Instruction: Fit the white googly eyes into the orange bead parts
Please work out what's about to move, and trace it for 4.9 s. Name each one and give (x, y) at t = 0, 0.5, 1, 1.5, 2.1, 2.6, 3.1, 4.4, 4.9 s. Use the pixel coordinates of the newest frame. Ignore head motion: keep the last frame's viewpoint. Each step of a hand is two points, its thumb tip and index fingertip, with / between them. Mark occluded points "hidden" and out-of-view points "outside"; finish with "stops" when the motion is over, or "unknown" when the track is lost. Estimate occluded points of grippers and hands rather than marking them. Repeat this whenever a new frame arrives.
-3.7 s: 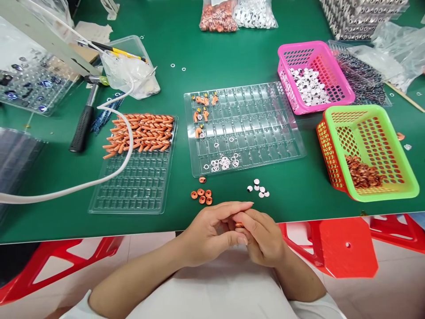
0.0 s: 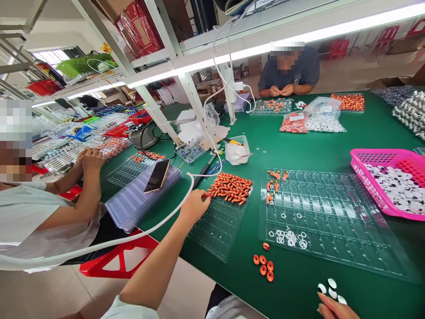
orange toy part with yellow tip: (270, 199) (270, 199) (270, 199) (270, 199) (270, 199) (269, 197) (309, 271) outside outside
small white ring: hidden hidden hidden hidden hidden hidden (301, 273) (328, 313) (324, 307)
left hand: (209, 197)/(210, 198) (210, 197)/(208, 199) (219, 209)/(217, 206) (296, 304)/(304, 305) (287, 289)/(293, 291) (267, 277)/(273, 278) (300, 291)/(298, 275) (316, 308)/(336, 311) (316, 305)/(326, 312)

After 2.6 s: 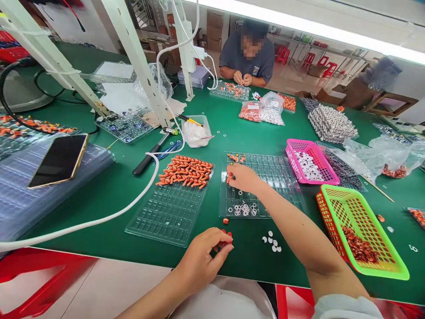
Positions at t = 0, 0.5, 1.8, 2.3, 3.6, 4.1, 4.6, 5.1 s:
orange toy part with yellow tip: (229, 178) (261, 232) (278, 258) (276, 256) (275, 268) (288, 272) (310, 275) (302, 271)
small white ring: hidden (256, 234) (271, 255) (269, 252) (265, 262) (250, 210) hidden hidden
left hand: (229, 246)/(233, 246) (255, 248)/(253, 236) (264, 255)/(277, 252) (264, 253)/(270, 254) (259, 255)/(260, 263) (244, 200)/(246, 204) (269, 233)/(271, 227) (273, 232)/(271, 236)
right hand: (232, 179)/(231, 179) (263, 235)/(264, 231) (270, 261)/(271, 256) (272, 257)/(274, 259) (273, 268)/(273, 270) (285, 268)/(285, 274) (306, 272)/(308, 275) (298, 268)/(299, 271)

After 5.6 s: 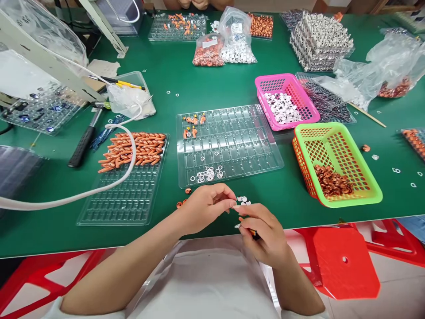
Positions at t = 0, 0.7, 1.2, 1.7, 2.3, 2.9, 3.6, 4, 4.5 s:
orange toy part with yellow tip: (247, 229) (229, 220) (225, 212) (224, 212) (222, 211) (222, 211) (222, 214) stops
white googly eye: (234, 203) (215, 206) (216, 210) stops
left hand: (235, 201)/(236, 205) (214, 209)/(220, 205) (212, 214)/(225, 207) (212, 212)/(221, 212) (211, 215)/(220, 211) (215, 210)/(217, 210) (216, 212)/(216, 212) stops
right hand: (245, 227)/(240, 231) (227, 219)/(225, 222) (223, 210)/(224, 218) (222, 211)/(223, 220) (221, 211)/(220, 215) (223, 216)/(218, 211) (221, 217)/(219, 214) (221, 218)/(218, 216) (220, 216)/(217, 218)

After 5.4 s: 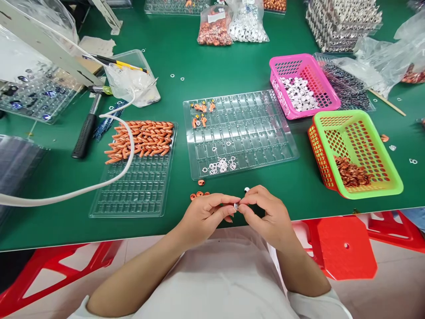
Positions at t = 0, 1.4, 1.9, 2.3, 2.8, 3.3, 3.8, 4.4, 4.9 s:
white googly eye: (236, 206) (236, 210) (232, 211) (242, 208) (235, 213) (234, 213) (237, 217) (237, 207) (236, 204)
round orange bead cap: (193, 197) (193, 197) (193, 197) (193, 196) (196, 193) (228, 197) (229, 201) (232, 205) (232, 204)
left hand: (235, 208)/(243, 204) (230, 212)/(240, 206) (221, 214)/(227, 204) (193, 193)/(198, 190) (198, 191)/(201, 194) (229, 192)/(235, 186) (234, 208)/(240, 200) (237, 210)/(239, 204) (234, 207)/(241, 202)
right hand: (243, 206)/(240, 209) (240, 214)/(239, 206) (239, 215)/(233, 215) (247, 210)/(244, 214) (240, 214)/(237, 217) (239, 217)/(234, 218) (243, 219)/(240, 223) (242, 207)/(243, 214) (240, 203)/(241, 210)

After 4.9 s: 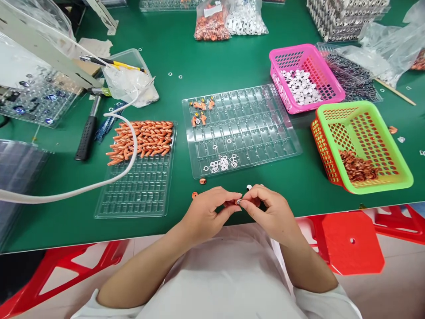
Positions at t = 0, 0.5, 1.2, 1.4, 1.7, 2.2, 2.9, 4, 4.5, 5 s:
orange toy part with yellow tip: (244, 204) (246, 205) (245, 203) (243, 204) (240, 204) (239, 203) (238, 213) (237, 213) (245, 206) (243, 207)
right hand: (242, 201)/(243, 208) (244, 201)/(245, 207) (244, 201)/(244, 207) (243, 202)/(243, 208) (242, 202)/(241, 208) (241, 203)/(236, 206) (240, 209)/(236, 215) (240, 211)/(237, 214) (240, 211)/(238, 202) (239, 206)/(241, 211)

